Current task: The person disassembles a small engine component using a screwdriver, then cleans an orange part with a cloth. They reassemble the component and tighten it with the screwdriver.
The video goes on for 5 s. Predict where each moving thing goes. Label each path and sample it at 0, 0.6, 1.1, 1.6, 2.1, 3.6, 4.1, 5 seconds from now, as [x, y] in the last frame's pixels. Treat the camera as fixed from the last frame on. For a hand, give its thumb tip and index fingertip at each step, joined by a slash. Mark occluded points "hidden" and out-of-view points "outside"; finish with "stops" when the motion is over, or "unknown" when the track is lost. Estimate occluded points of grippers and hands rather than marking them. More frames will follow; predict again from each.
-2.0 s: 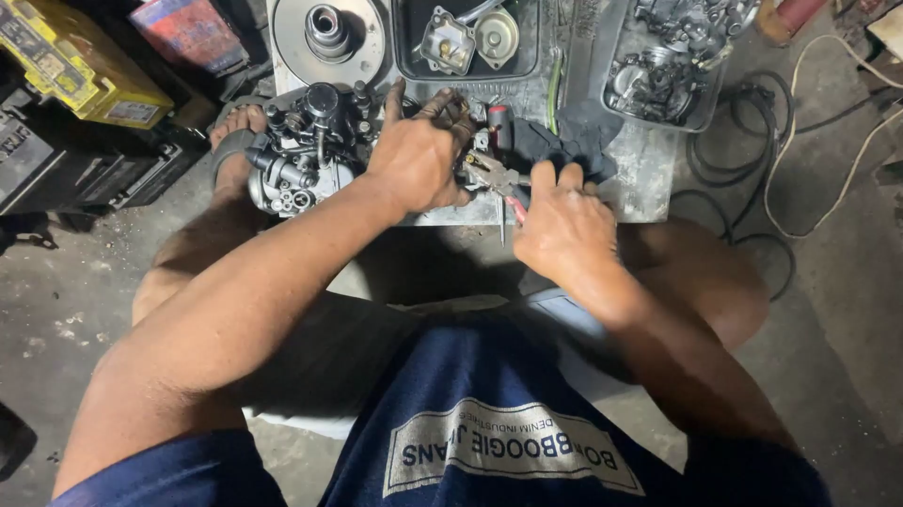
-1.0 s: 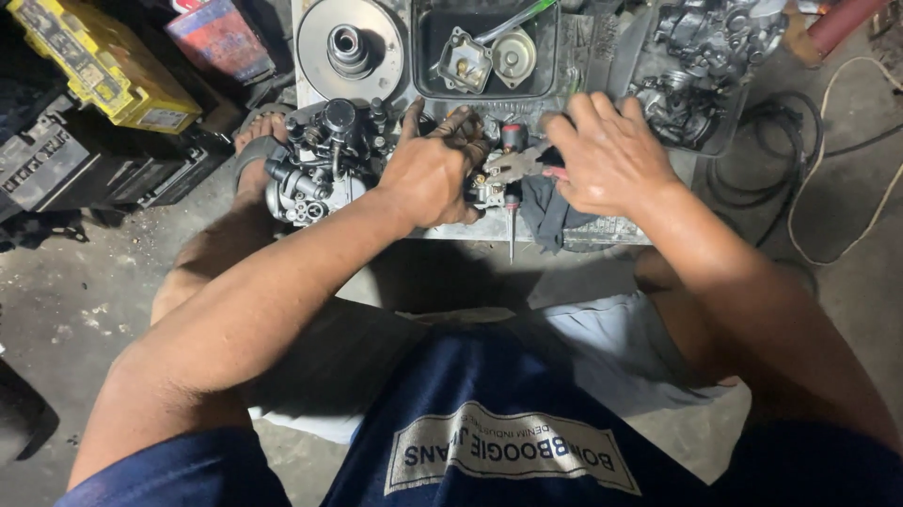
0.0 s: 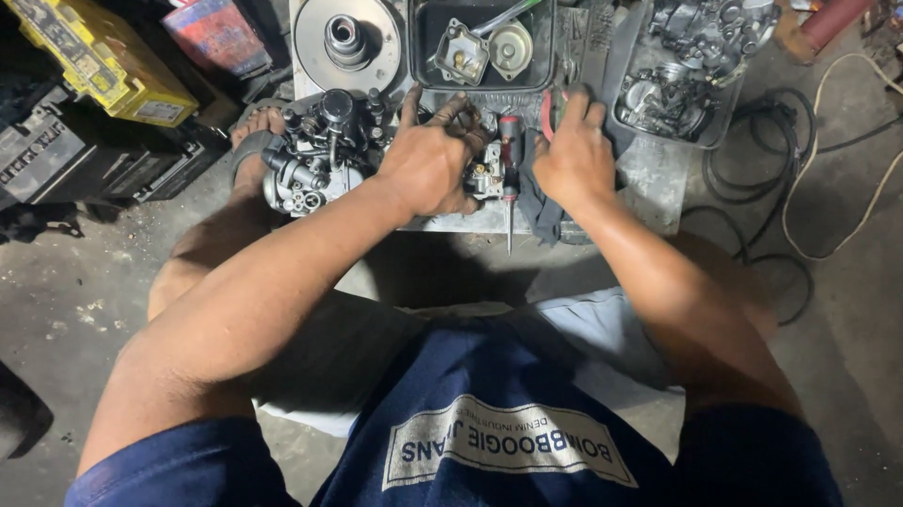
small brass carburetor jet: [492, 168] hidden hidden hidden hidden [473, 171] stops
left hand: [463, 207]/[471, 146] [465, 213]/[476, 131] [450, 208]/[473, 134] [450, 214]/[462, 135] [448, 207]/[451, 157] [447, 212]/[437, 165] [445, 213]/[450, 149] [447, 216]/[438, 164]
right hand: [546, 141]/[574, 97] [484, 169]/[495, 151] [489, 181]/[479, 161] [488, 179]/[474, 163] [491, 182]/[479, 161] [470, 188]/[491, 165] [474, 185]/[480, 160] [482, 179]/[484, 166]

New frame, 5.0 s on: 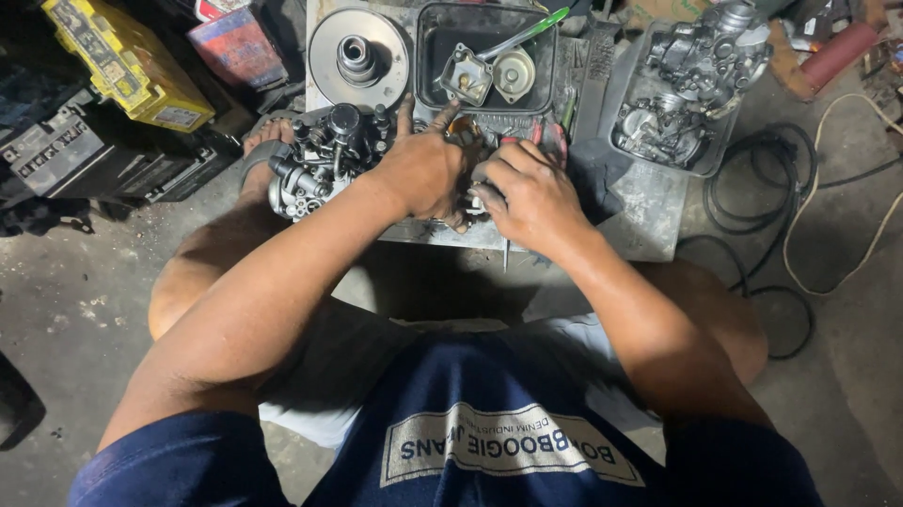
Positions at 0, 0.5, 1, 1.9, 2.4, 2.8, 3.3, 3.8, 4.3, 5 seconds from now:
small brass carburetor jet: [475, 183] [476, 183] [475, 183] hidden hidden [474, 182] [483, 168] [493, 154] [517, 116] [541, 89]
left hand: [450, 226]/[443, 177] [447, 228]/[449, 175] [445, 220]/[441, 178] [448, 229]/[451, 170] [446, 225]/[441, 180] [445, 228]/[444, 176] [444, 225]/[439, 181] [441, 215]/[446, 176] [512, 150]/[520, 129] [530, 108]/[528, 87]
right hand: [484, 191]/[487, 178] [477, 196]/[495, 175] [475, 199]/[495, 176] [483, 191]/[484, 176] [478, 193]/[492, 179] [476, 197]/[479, 176] [488, 191]/[476, 175] [504, 163]/[500, 141] [526, 131]/[536, 112] [547, 107]/[559, 90]

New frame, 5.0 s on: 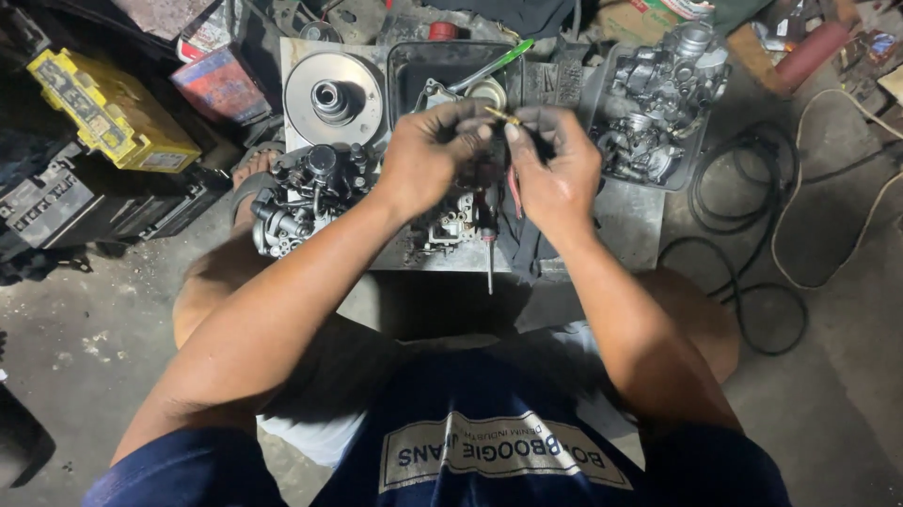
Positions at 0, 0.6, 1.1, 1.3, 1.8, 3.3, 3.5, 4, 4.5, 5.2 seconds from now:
left hand: [493, 134]/[491, 114] [451, 130]/[443, 102] [407, 117]/[405, 77] [395, 142]/[406, 79] [398, 124]/[403, 90] [420, 136]/[435, 114] [424, 133]/[436, 111] [416, 124]/[420, 110] [422, 139]/[414, 101] [426, 142]/[426, 108]
right hand: [510, 131]/[519, 115] [514, 134]/[515, 124] [521, 131]/[526, 104] [521, 128]/[523, 107] [554, 109]/[554, 93] [549, 98]/[547, 75] [537, 110]/[530, 87] [512, 148]/[503, 120] [525, 144]/[519, 114] [515, 163]/[491, 116]

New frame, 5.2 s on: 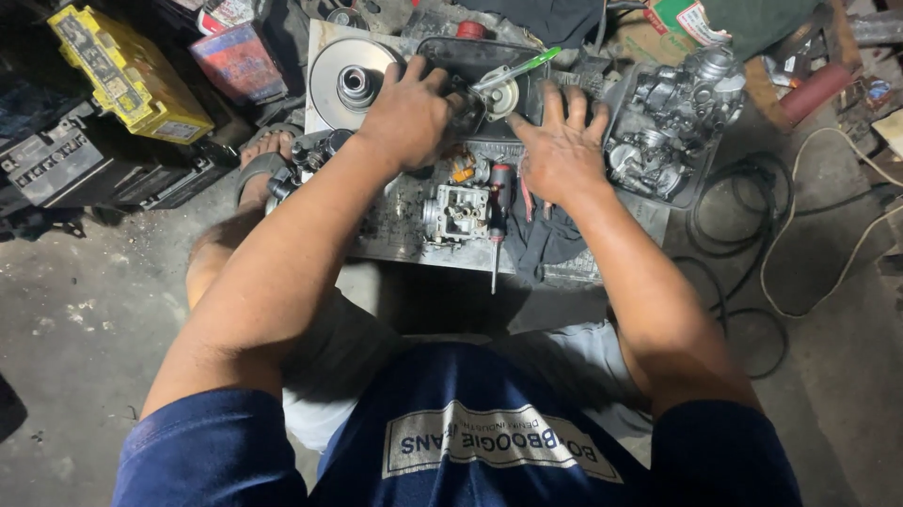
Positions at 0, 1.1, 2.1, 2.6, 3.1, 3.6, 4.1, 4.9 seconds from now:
orange carburetor float: [461, 166] hidden [474, 169] [471, 168] [474, 167] [478, 165] [501, 157] [529, 149]
left hand: [449, 134]/[453, 100] [461, 161]/[436, 164] [444, 155]/[439, 167] [440, 159]/[429, 169] [445, 159]/[434, 163] [453, 161]/[459, 154] [478, 160]/[486, 155] [501, 191]/[533, 109]
right hand: [533, 163]/[515, 115] [574, 175]/[576, 125] [559, 179]/[558, 137] [552, 181]/[547, 144] [537, 183]/[534, 142] [537, 183]/[536, 143] [525, 160]/[514, 140] [542, 147]/[548, 124]

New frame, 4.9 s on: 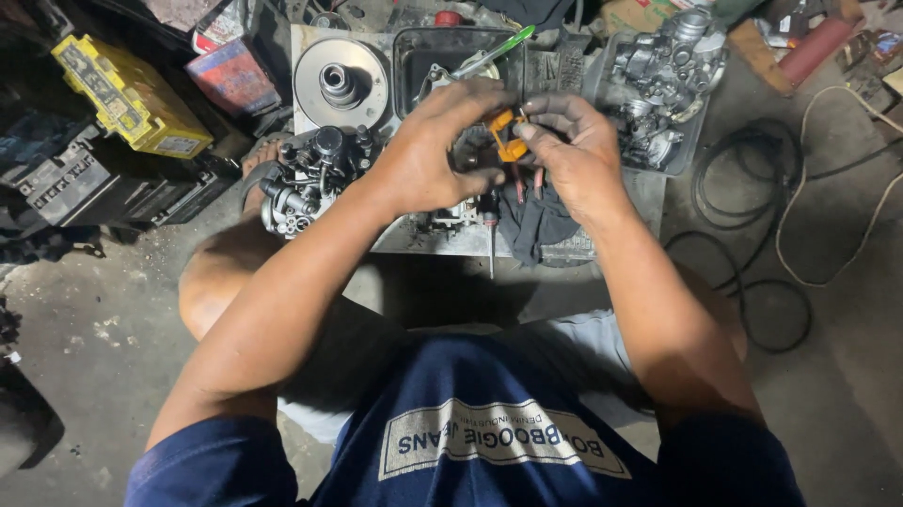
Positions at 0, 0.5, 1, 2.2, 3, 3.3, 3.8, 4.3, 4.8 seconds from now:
orange carburetor float: [506, 137] [515, 147] [511, 153] [504, 150] [507, 153] [506, 153] [517, 152] [515, 144] [513, 142]
dark grey cloth: [538, 217] [538, 217] [538, 217] [553, 213] [583, 194] [602, 187] [618, 184] [564, 151] [553, 165]
left hand: [488, 181]/[509, 96] [504, 184]/[519, 111] [501, 190]/[512, 121] [510, 183]/[502, 121] [509, 183]/[503, 123] [510, 189]/[502, 124] [522, 192]/[523, 122] [526, 188]/[526, 109] [525, 184]/[513, 100]
right hand: [527, 134]/[531, 110] [536, 133]/[538, 119] [539, 140]/[536, 125] [580, 199]/[611, 194] [632, 192]/[633, 186] [694, 165]/[703, 157] [742, 139]/[805, 100] [635, 107]/[638, 98] [571, 150]/[580, 102]

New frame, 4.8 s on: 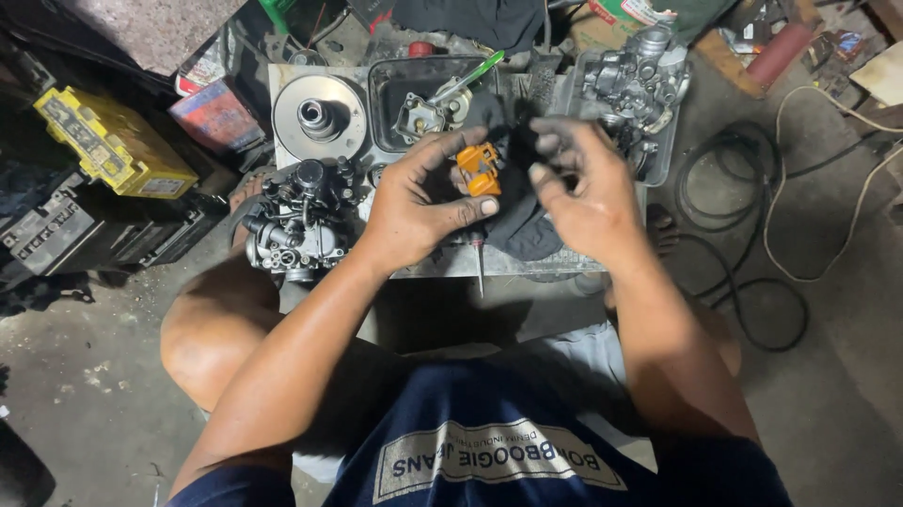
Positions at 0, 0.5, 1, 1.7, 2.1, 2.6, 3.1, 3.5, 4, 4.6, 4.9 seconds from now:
orange carburetor float: [478, 170] [472, 163] [470, 162] [494, 155] [524, 138] [551, 115] [538, 124] [500, 175] [492, 190] [506, 178] [495, 176]
dark grey cloth: [516, 190] [515, 193] [495, 205] [503, 214] [524, 193] [525, 172] [523, 180] [517, 222] [510, 227] [514, 208] [509, 217]
left hand: [494, 209]/[475, 131] [491, 201]/[467, 130] [495, 198]/[463, 141] [499, 203]/[458, 120] [494, 181]/[500, 134] [502, 191]/[508, 179] [486, 180]/[485, 147] [494, 182]/[495, 148] [488, 188]/[489, 166] [485, 186]/[482, 170] [484, 184]/[481, 170]
right hand: [538, 171]/[541, 127] [544, 151]/[539, 146] [504, 162]/[509, 157] [526, 163]/[519, 144] [558, 146]/[548, 128] [583, 125]/[573, 111] [557, 139]/[555, 123] [520, 188]/[517, 168] [509, 198]/[504, 183] [565, 150]/[546, 167] [510, 190]/[512, 154]

